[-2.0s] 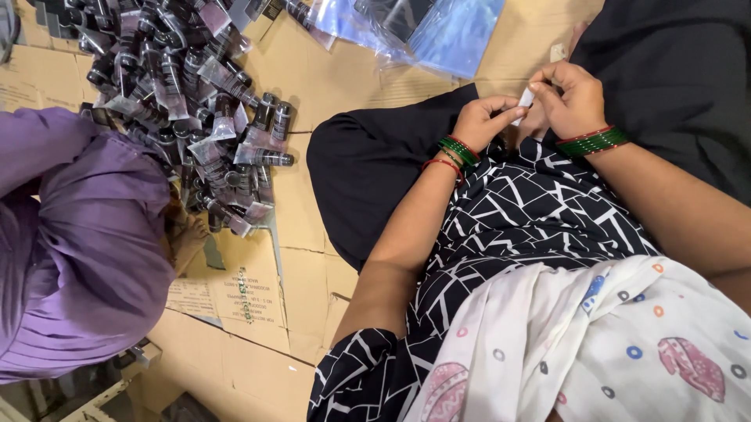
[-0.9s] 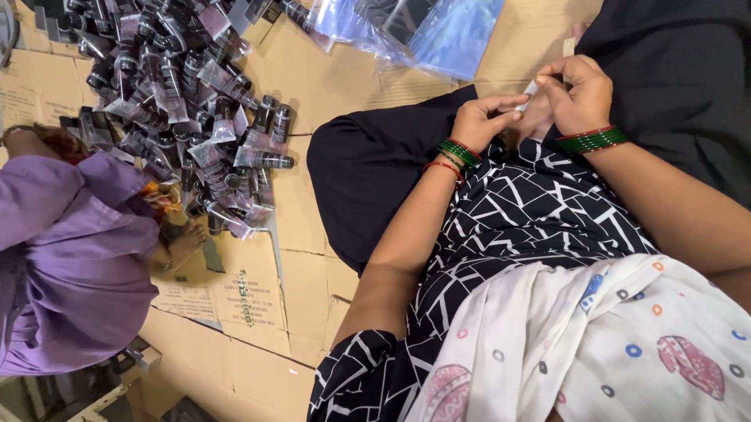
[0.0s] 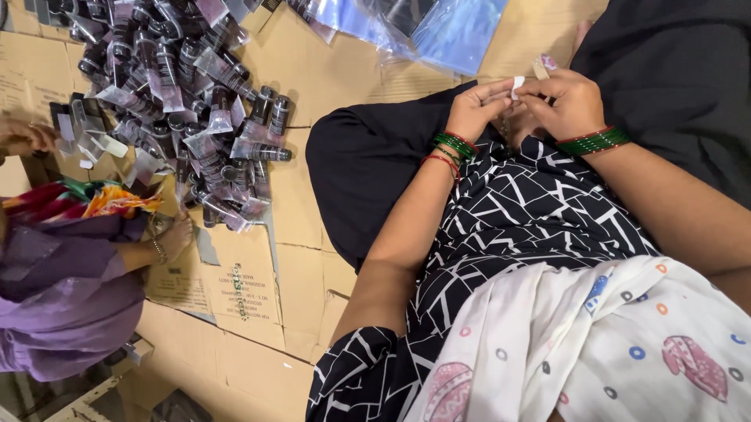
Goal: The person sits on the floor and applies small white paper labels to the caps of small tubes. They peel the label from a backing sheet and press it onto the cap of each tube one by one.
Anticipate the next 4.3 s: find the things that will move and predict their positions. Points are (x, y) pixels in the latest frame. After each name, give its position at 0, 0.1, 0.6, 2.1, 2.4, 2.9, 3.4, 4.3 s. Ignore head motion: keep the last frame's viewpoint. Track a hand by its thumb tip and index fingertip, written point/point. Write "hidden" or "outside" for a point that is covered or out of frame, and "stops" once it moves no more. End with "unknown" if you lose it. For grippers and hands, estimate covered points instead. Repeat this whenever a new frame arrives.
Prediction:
small white paper label: (518, 86) (517, 86) (519, 84) (521, 102) (524, 103) (526, 105) (523, 98) (521, 101)
left hand: (507, 100)/(514, 81) (504, 98)/(514, 81) (506, 95)/(513, 85) (512, 110)/(507, 65) (515, 110)/(506, 57) (521, 109)/(511, 62) (517, 106)/(509, 64) (513, 104)/(510, 75)

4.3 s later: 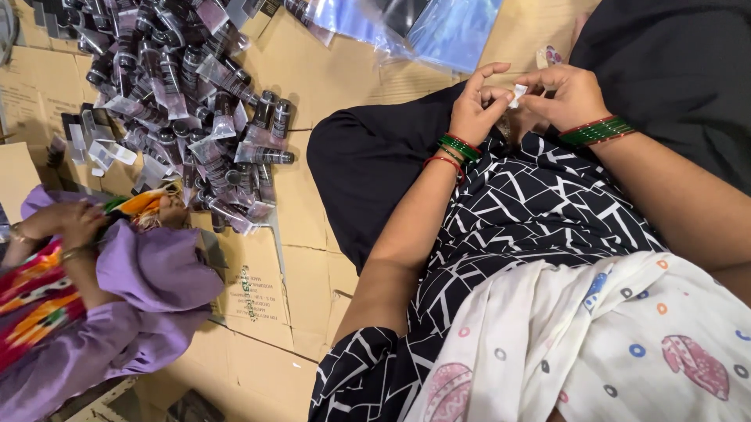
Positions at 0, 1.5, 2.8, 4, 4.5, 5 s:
small white paper label: (518, 94) (524, 97) (516, 100) (511, 96) (502, 101) (506, 95)
left hand: (509, 97)/(505, 68) (519, 103)/(511, 66) (514, 109)/(510, 75) (507, 106)/(508, 97) (503, 99)/(507, 95) (503, 86)/(515, 85)
right hand: (524, 101)/(521, 83) (529, 91)/(536, 87) (523, 96)/(525, 85) (515, 96)/(521, 88) (504, 110)/(503, 103) (517, 107)/(511, 96)

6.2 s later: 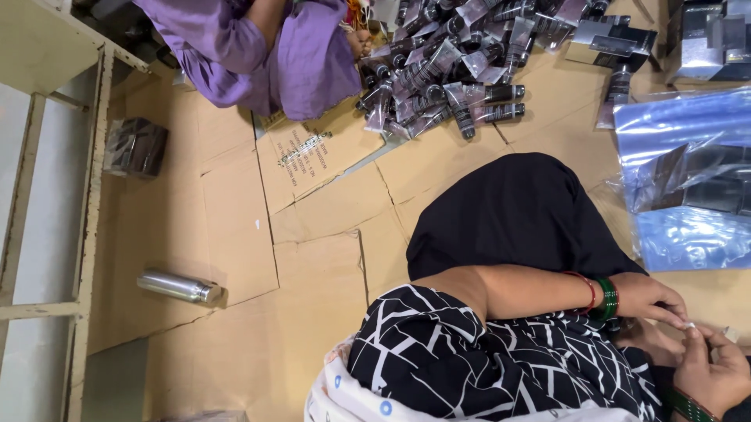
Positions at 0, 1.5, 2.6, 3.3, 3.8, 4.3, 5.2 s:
small white paper label: (690, 326) hidden (700, 328) (685, 331) (689, 331) (701, 330) (707, 339)
left hand: (684, 329)/(685, 321) (687, 332)/(688, 324) (691, 332)/(693, 323) (681, 335)/(680, 328) (685, 339)/(689, 325) (692, 333)/(704, 307) (688, 341)/(698, 337)
right hand: (692, 337)/(690, 334) (698, 339)/(700, 337) (703, 339)/(709, 338) (697, 337)/(702, 341) (698, 341)/(705, 340) (710, 338)/(719, 340) (711, 353)/(727, 345)

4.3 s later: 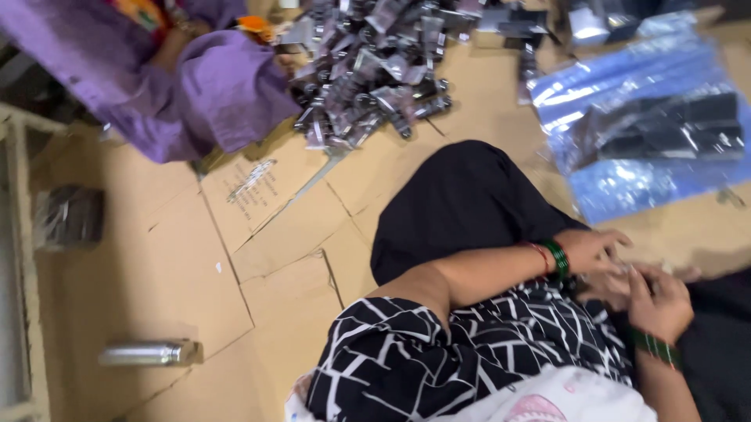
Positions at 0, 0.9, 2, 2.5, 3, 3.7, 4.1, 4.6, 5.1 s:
small white paper label: (624, 267) (630, 274) (625, 278) (622, 279) (620, 280) (616, 284) stops
left hand: (618, 272)/(624, 247) (617, 280)/(623, 274) (612, 283)/(622, 281) (611, 281)/(620, 279) (605, 280)/(611, 276) (594, 287)/(605, 280) (587, 283)/(601, 284) (594, 278)/(599, 281) (594, 279)/(597, 284)
right hand: (633, 273)/(639, 272) (634, 286)/(645, 276) (631, 287)/(640, 280) (626, 285)/(637, 280) (626, 288)/(637, 279) stops

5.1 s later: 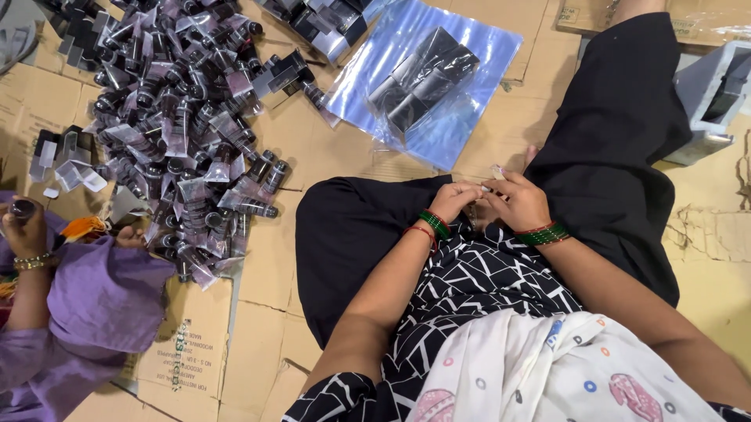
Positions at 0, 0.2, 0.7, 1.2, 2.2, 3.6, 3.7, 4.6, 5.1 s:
small white paper label: (485, 189) (486, 190) (485, 190) (483, 189) (483, 190) (485, 192) (483, 199) (483, 188) (482, 171)
left hand: (477, 193)/(484, 193) (479, 193)/(484, 193) (481, 192)/(484, 191) (480, 192)/(483, 190) (481, 194)/(486, 191) (480, 198)/(481, 195) (480, 198)/(481, 194) (481, 191)/(483, 188) (476, 182)/(475, 177)
right hand: (487, 194)/(487, 182) (487, 193)/(486, 182) (487, 195)/(486, 181) (487, 195)/(487, 179) (485, 197)/(488, 183) (483, 203)/(482, 192) (484, 203)/(483, 191) (487, 195)/(488, 180) (500, 186)/(500, 166)

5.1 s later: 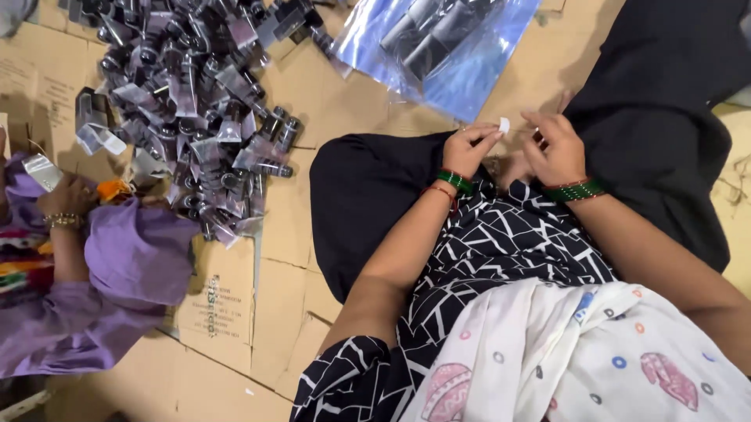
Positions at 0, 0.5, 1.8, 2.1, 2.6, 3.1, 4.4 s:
small white paper label: (503, 125) (508, 132) (509, 140) (511, 141) (511, 141) (513, 137) (505, 144)
left hand: (497, 138)/(496, 132) (503, 143)/(506, 132) (498, 154)/(511, 142) (499, 151)/(510, 143) (499, 150)/(509, 142) (499, 149)/(510, 140) (497, 151)/(504, 149)
right hand: (524, 141)/(524, 119) (516, 141)/(515, 126) (510, 145)/(514, 132) (510, 144)/(516, 132) (513, 147)/(515, 132) (514, 145)/(516, 128) (513, 155)/(513, 143)

